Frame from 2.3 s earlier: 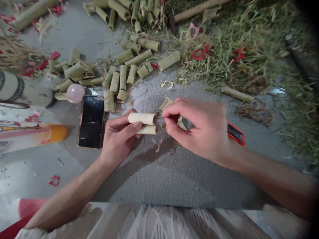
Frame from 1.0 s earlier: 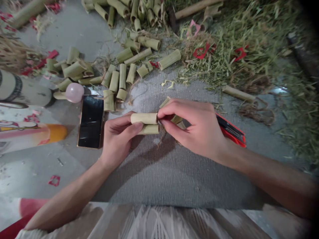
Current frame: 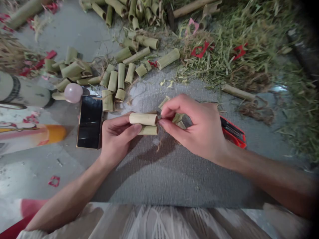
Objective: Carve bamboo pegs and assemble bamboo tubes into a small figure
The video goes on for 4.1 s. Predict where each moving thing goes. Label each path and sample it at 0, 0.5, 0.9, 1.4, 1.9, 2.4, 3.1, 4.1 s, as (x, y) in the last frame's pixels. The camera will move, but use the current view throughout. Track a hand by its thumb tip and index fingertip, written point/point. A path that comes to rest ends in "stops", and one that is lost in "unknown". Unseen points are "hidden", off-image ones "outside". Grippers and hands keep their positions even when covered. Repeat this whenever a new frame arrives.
left hand: (143, 124)/(143, 120) (145, 127)/(146, 119) (143, 126)/(144, 120) (148, 127)/(148, 121) (143, 131)/(145, 129) (143, 130)/(145, 127) (142, 127)/(143, 120) (146, 128)/(144, 120)
right hand: (163, 120)/(164, 121) (164, 119)/(154, 118) (162, 120)/(153, 119) (163, 119)/(154, 121) (163, 126)/(154, 134) (164, 126)/(151, 132) (170, 118)/(168, 126) (167, 118)/(157, 116)

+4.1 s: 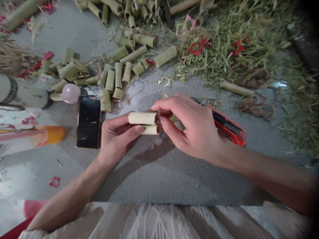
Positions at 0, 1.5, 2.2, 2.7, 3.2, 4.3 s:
pair of pale bamboo tubes threaded with twine: (145, 123) (124, 120) (124, 114) (127, 116) (134, 118) (141, 122)
left hand: (143, 127)/(142, 118) (116, 109)/(112, 107) (112, 105)/(113, 107) (115, 109)/(115, 109) (125, 116)/(121, 112) (139, 122)/(131, 114)
right hand: (165, 116)/(153, 114) (157, 125)/(156, 129) (162, 114)/(159, 119) (164, 113)/(165, 121) (167, 109)/(167, 116) (160, 117)/(160, 127)

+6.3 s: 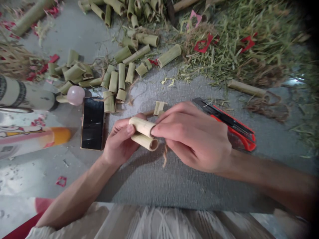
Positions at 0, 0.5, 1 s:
pair of pale bamboo tubes threaded with twine: (144, 133) (143, 133) (122, 126)
left hand: (136, 125)/(143, 135) (134, 124)/(141, 133) (119, 113)/(119, 128)

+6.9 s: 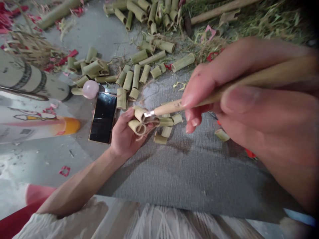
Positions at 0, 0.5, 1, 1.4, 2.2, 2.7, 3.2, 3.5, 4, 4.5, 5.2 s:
wooden-handled carving tool: hidden (196, 136) (184, 128) (189, 105) (192, 104) (189, 94) (189, 93) (195, 98) (193, 105) (195, 91) (193, 100)

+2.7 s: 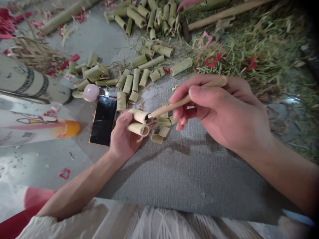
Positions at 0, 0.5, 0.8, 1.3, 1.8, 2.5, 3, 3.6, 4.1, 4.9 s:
wooden-handled carving tool: (185, 100) (186, 98) (191, 104) (189, 110) (191, 98) (188, 105) (185, 99) (189, 105) (185, 103) (192, 113)
right hand: (188, 89)/(175, 100) (187, 85)/(176, 98) (186, 97)/(171, 107) (180, 107)/(169, 119) (189, 94)/(175, 97) (184, 100)/(172, 114) (188, 86)/(175, 101) (185, 99)/(175, 110) (186, 95)/(172, 103) (180, 114)/(168, 121)

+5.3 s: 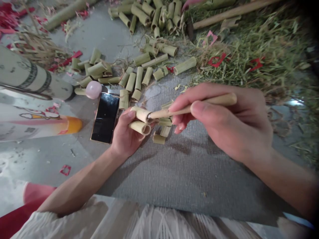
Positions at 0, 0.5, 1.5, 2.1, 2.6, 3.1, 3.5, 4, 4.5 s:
wooden-handled carving tool: (190, 109) (191, 107) hidden (202, 111) (188, 110) (186, 102) (186, 102) (184, 105) (242, 85)
left hand: (135, 106)/(138, 116) (137, 106)/(136, 121) (137, 109)/(136, 124) (134, 105)/(138, 116) (133, 105)/(136, 114) (133, 102)/(134, 112) (134, 103)/(134, 114) (135, 103)/(132, 120) (135, 107)/(134, 122)
right hand: (186, 105)/(173, 112) (194, 102)/(176, 106) unknown

